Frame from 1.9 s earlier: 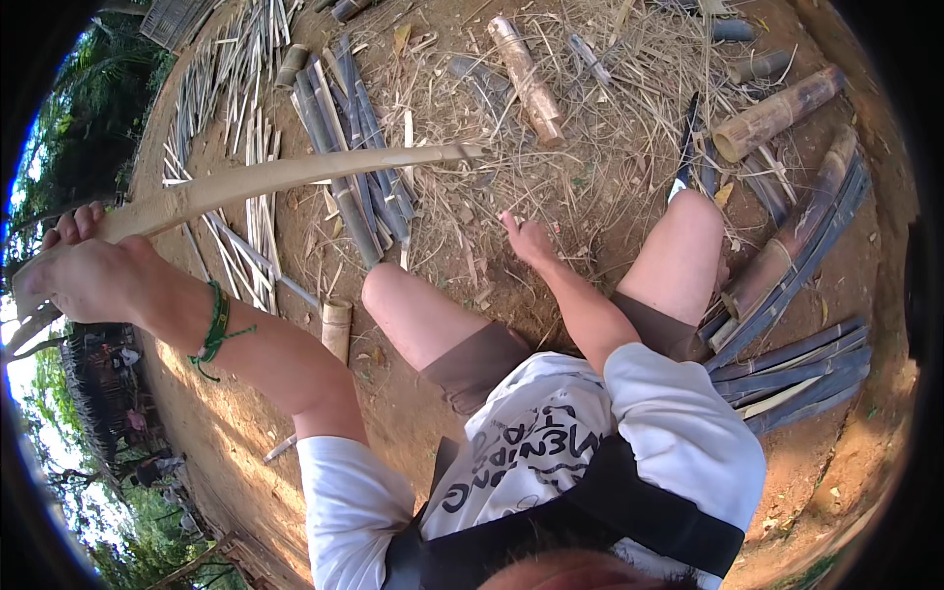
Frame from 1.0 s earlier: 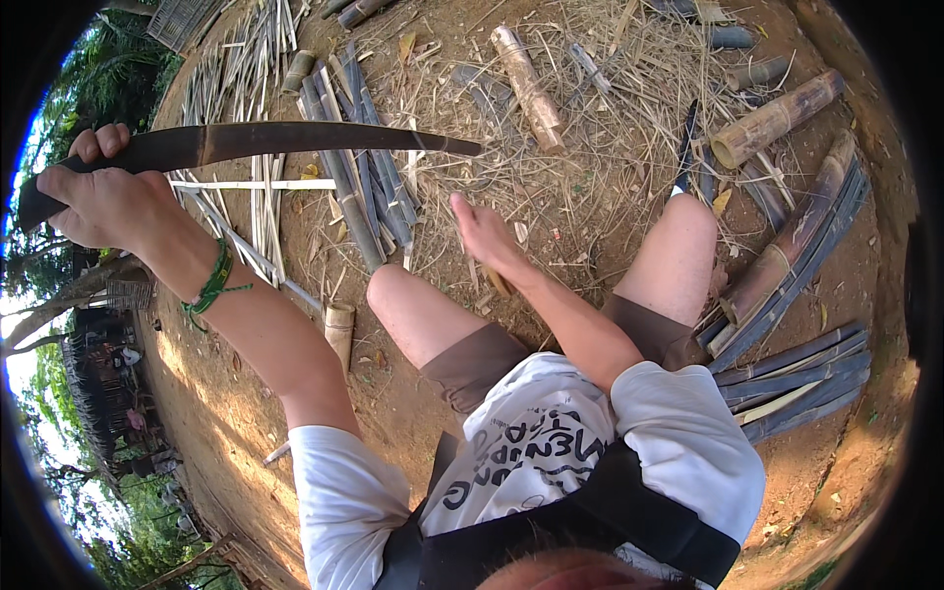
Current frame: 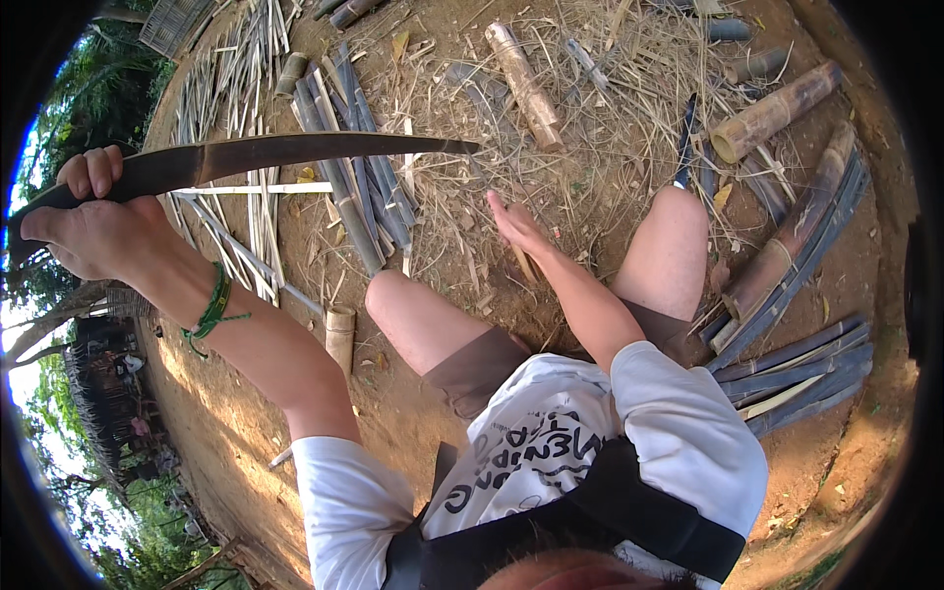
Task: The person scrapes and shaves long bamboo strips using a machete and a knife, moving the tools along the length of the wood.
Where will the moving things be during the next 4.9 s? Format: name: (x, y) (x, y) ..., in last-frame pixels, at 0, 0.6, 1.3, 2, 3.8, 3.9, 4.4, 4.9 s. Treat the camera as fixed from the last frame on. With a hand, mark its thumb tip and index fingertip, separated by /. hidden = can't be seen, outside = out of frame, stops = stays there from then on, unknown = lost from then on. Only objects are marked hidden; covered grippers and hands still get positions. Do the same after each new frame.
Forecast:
bamboo strip with blue-black skin and pale inside: (302, 147) (302, 126) (292, 172) (302, 168) (539, 81) (680, 58) (832, 273) (660, 78)
machete with wooden handle: (488, 189) (517, 189) (468, 186) (456, 206) (511, 165) stops
right hand: (493, 191)/(504, 232) (514, 195)/(529, 217) (472, 193)/(485, 228) (463, 211)/(474, 246) (733, 187)/(744, 181) (759, 262)/(767, 264) (723, 377)/(728, 387) (636, 220)/(621, 226)

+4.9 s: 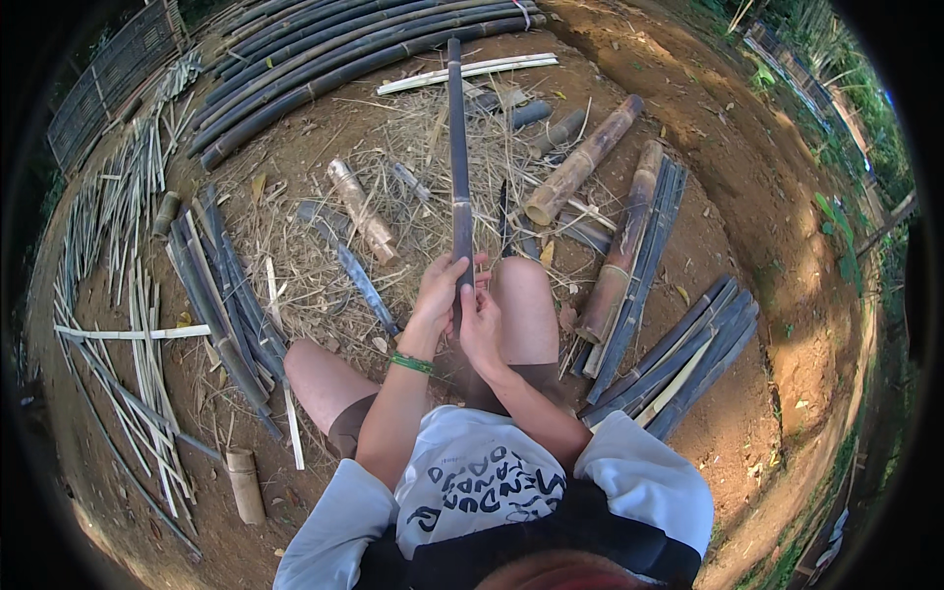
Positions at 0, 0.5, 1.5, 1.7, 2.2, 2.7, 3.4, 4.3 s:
bamboo strip with blue-black skin and pale inside: (459, 170) (413, 246) (222, 266) (198, 278) (219, 299) (230, 307) (222, 299) (222, 299)
left hand: (465, 256)/(472, 255) (417, 323)/(433, 321) (252, 351)/(254, 347) (258, 367)/(253, 379) (264, 373)/(248, 379) (262, 384)/(242, 391) (288, 305)/(271, 289) (384, 213)/(352, 193)
right hand: (468, 288)/(459, 298) (436, 334)/(425, 343) (418, 350)/(417, 338) (416, 356)/(415, 345) (434, 368)/(434, 360) (431, 390)/(430, 382) (369, 327)/(379, 328) (411, 134)/(418, 133)

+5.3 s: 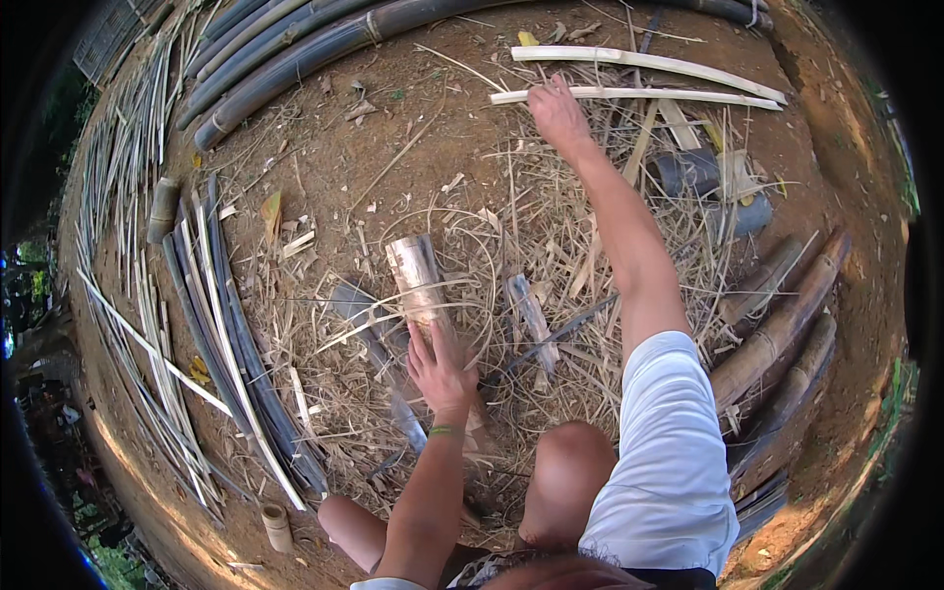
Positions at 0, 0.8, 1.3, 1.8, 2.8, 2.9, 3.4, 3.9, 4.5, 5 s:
bamboo strip with brown skin and pale inside: (637, 93) outside (346, 587) (448, 515) (392, 479) (390, 479) (400, 456) (386, 460) (384, 559) outside
machete with wooden handle: (406, 416) (406, 416) (406, 416) (406, 416) (406, 416) (406, 416) (406, 416) (429, 433) (438, 443) (423, 436)
left hand: (467, 352)/(433, 323) (317, 570)/(254, 481) (282, 550)/(287, 543) (443, 549)/(445, 538) (439, 513)/(450, 508) (438, 514)/(449, 509) (455, 501)/(456, 499) (456, 510)/(454, 508) (422, 557)/(425, 536) outside/(290, 585)
right hand: (541, 108)/(532, 102) outside (348, 535)/(392, 504) (452, 492)/(460, 483) (435, 483)/(435, 472) (434, 483)/(437, 472) (448, 482)/(447, 471) (470, 495)/(476, 481) (449, 488)/(458, 477) (430, 483)/(433, 484)

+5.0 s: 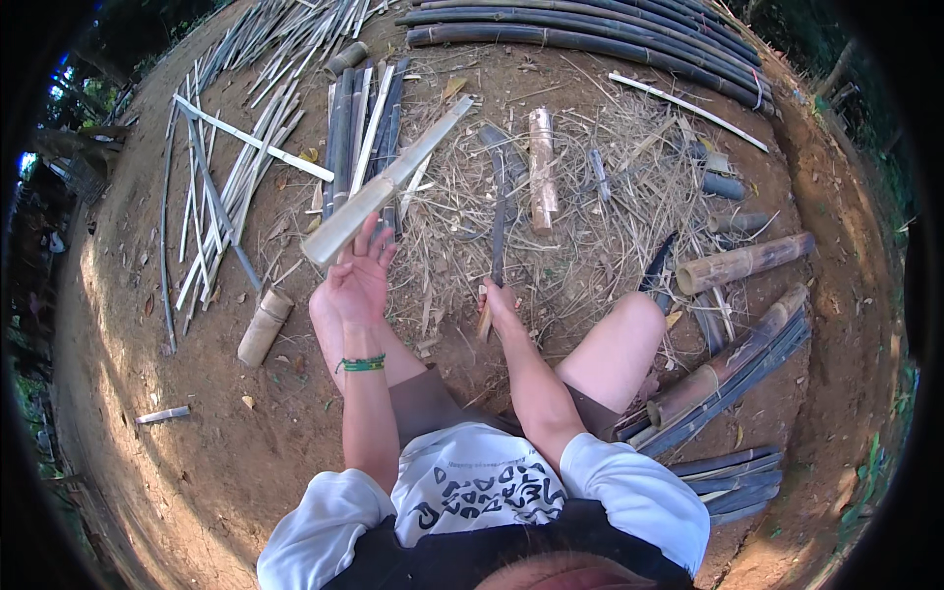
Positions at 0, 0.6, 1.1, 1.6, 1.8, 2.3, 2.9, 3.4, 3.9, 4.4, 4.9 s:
bamboo strip with brown skin and pale inside: (395, 174) (363, 98) (374, 112) (431, 124) (395, 122) (370, 119) (344, 114) (301, 118) (358, 87) (368, 82) (443, 87)
machete with wooden handle: (499, 236) (508, 242) (487, 209) (490, 225) (434, 191) (423, 185) (448, 209) (428, 197) (502, 245) (500, 244) (474, 137)
left hand: (325, 251)/(355, 216) (262, 73)/(282, 91) outside (274, 15)/(320, 12) (240, 23)/(272, 27) (227, 20)/(242, 44) (169, 11)/outside (159, 24)/(170, 25) outside outside outside
right hand: (485, 281)/(484, 290) (488, 280)/(489, 293) (449, 264)/(457, 268) (463, 254)/(468, 265) (422, 246)/(432, 257) (434, 256)/(439, 257) (430, 260)/(440, 271) (434, 279)/(441, 286) (476, 278)/(481, 286) (474, 282)/(480, 294) (439, 244)/(449, 259)

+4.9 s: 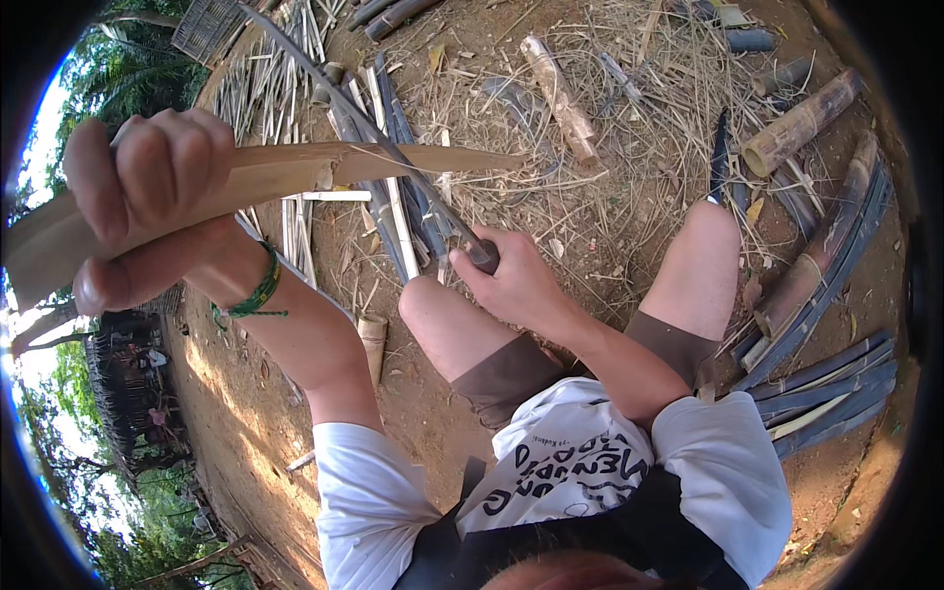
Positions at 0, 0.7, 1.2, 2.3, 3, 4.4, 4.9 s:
bamboo strip with brown skin and pale inside: (317, 167) (388, 149) (408, 137) (364, 141) (356, 147) (332, 152) (324, 160)
machete with wooden handle: (406, 162) (429, 136) (478, 184) (530, 203) (571, 206) (497, 213) (466, 177)
left hand: (85, 299)/(101, 218) (128, 353)/(137, 222) (111, 330)/(131, 211) (87, 260)/(116, 197) (91, 245)/(110, 197) (85, 214)/(98, 181) (85, 213)/(103, 183)
right hand: (455, 255)/(475, 262) (474, 243)/(498, 257) (516, 250)/(527, 257) (539, 240)/(551, 247) (582, 238)/(588, 243) (512, 247)/(518, 252) (511, 245)/(515, 243)

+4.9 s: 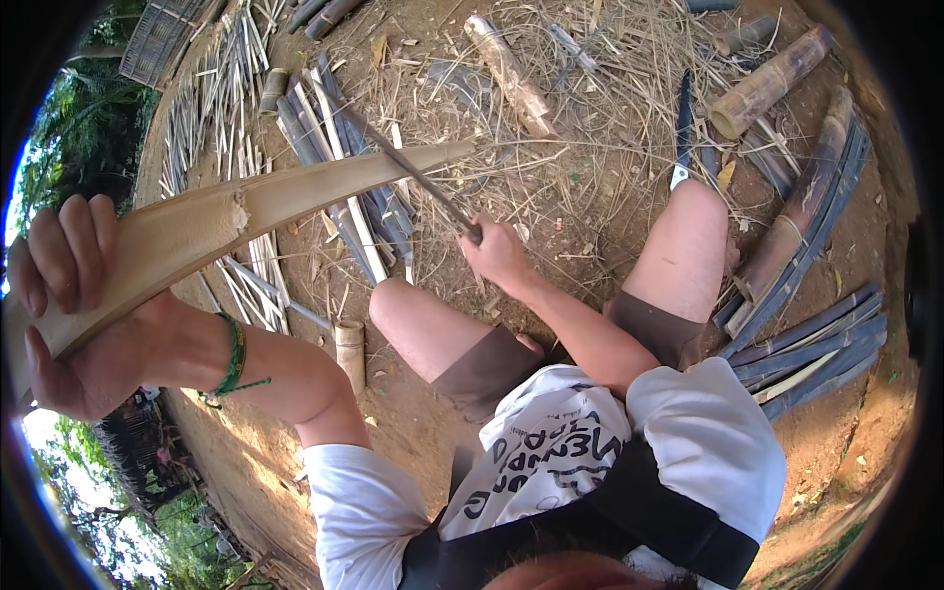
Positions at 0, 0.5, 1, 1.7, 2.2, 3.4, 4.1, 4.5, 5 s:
bamboo strip with brown skin and pale inside: (243, 209) (226, 197) (225, 194) (206, 210) (173, 192) (299, 207) (275, 203) (271, 196) (264, 176)
machete with wooden handle: (416, 174) (495, 200) (507, 205) (453, 174) (272, 178) (375, 228) (389, 158) (430, 169) (412, 170)
left hand: (39, 334)/(47, 293) (30, 293)/(40, 263) (37, 271)/(46, 254) (37, 339)/(55, 249) (54, 312)/(73, 222) (217, 323)/(236, 234) (129, 402)/(179, 254) (142, 409)/(181, 256) (104, 359)/(136, 249)
right hand: (471, 239)/(476, 235) (499, 220)/(509, 224) (514, 225)/(523, 225) (467, 238)/(484, 251) (358, 253)/(378, 307) (397, 237)/(414, 267) (419, 214)/(439, 253) (439, 194)/(463, 231) (423, 187)/(452, 224)

